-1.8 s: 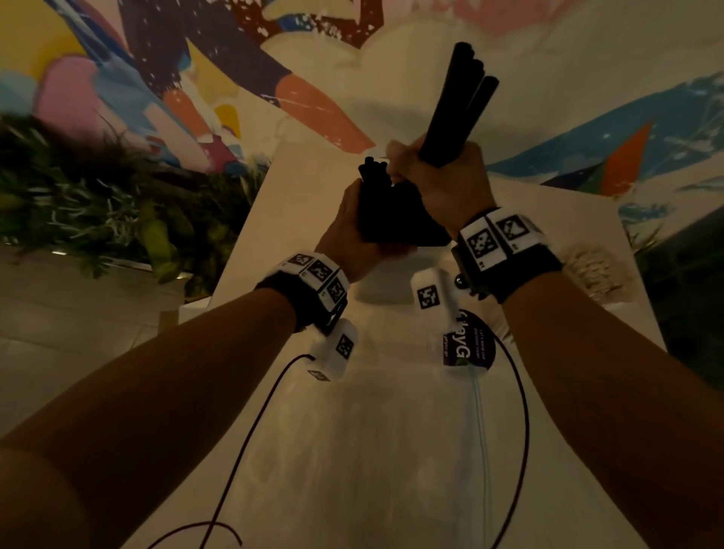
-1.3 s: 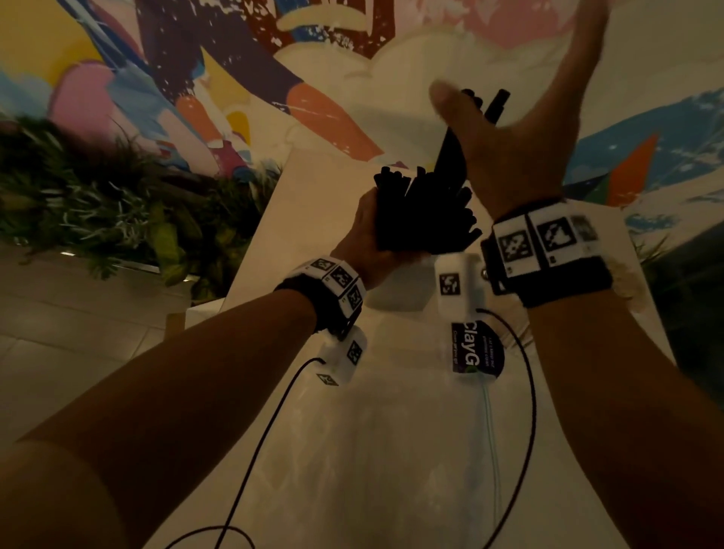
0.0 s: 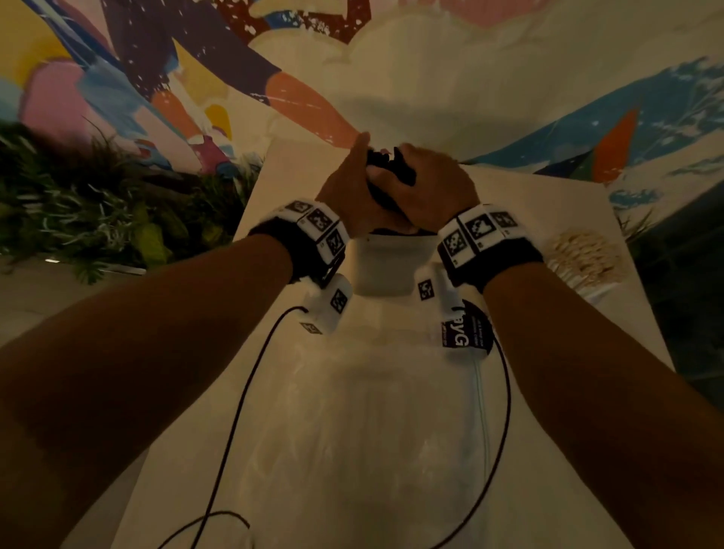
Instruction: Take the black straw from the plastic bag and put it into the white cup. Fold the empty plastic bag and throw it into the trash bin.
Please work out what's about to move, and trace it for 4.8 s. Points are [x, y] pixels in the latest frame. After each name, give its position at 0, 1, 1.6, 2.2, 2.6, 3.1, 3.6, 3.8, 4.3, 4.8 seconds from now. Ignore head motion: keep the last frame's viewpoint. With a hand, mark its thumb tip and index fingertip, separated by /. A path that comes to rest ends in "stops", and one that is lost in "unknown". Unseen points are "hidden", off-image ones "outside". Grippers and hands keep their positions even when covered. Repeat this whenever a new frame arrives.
clear plastic zip bag: [368, 436] [368, 436] [368, 436] [354, 493] [398, 502] [522, 472] [499, 506] [506, 495] [473, 459] [501, 485]
left hand: [405, 205]/[375, 143] [428, 226]/[385, 146] [333, 371]/[315, 345] [311, 360]/[306, 374] [344, 431]/[323, 434] [437, 396]/[428, 400] [392, 361]/[391, 370] [368, 339]/[362, 330] [389, 391]/[388, 395] [396, 505]/[397, 437]
right hand: [368, 166]/[400, 175] [385, 166]/[395, 151] [457, 374]/[491, 379] [459, 429]/[457, 418] [519, 451]/[522, 441] [615, 409]/[650, 323] [589, 386]/[603, 406] [615, 390]/[617, 399] [573, 457]/[557, 441] [599, 444]/[598, 431]

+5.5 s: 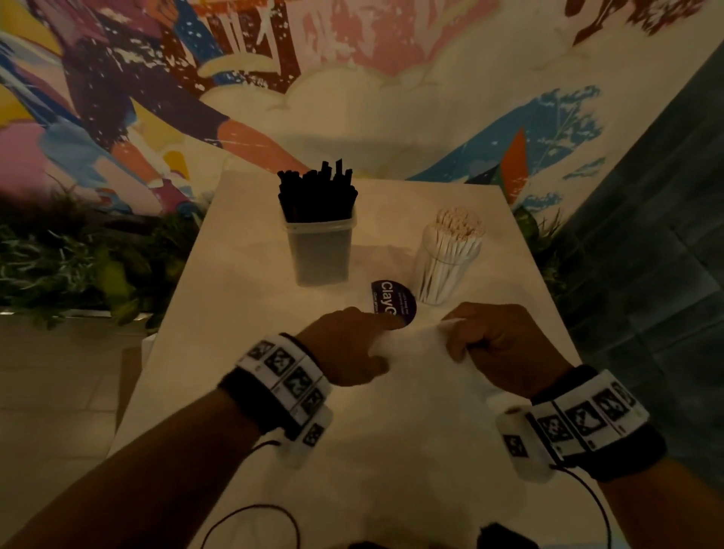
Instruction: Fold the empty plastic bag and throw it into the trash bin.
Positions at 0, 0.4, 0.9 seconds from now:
clear plastic zip bag: [413, 402] [384, 355] [370, 360]
left hand: [389, 363]/[399, 318] [372, 308]/[373, 302] [352, 336]/[361, 320]
right hand: [459, 338]/[448, 350] [418, 332]/[418, 339] [398, 342]/[392, 331]

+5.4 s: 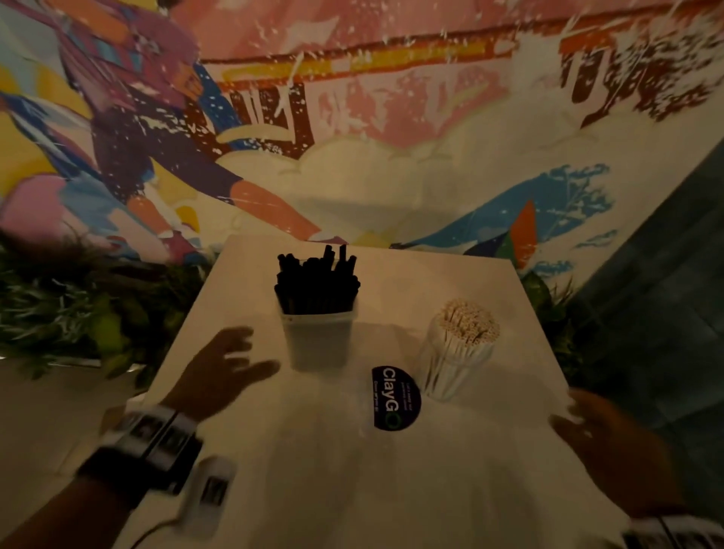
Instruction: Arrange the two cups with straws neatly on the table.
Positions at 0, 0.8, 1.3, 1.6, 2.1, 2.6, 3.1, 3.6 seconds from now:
white square cup of black straws: [318, 318] [319, 299] [336, 251] [343, 236] [347, 221] stops
clear round cup of white straws: [456, 350] [434, 315] [414, 262] [411, 244] [407, 229] [419, 230] stops

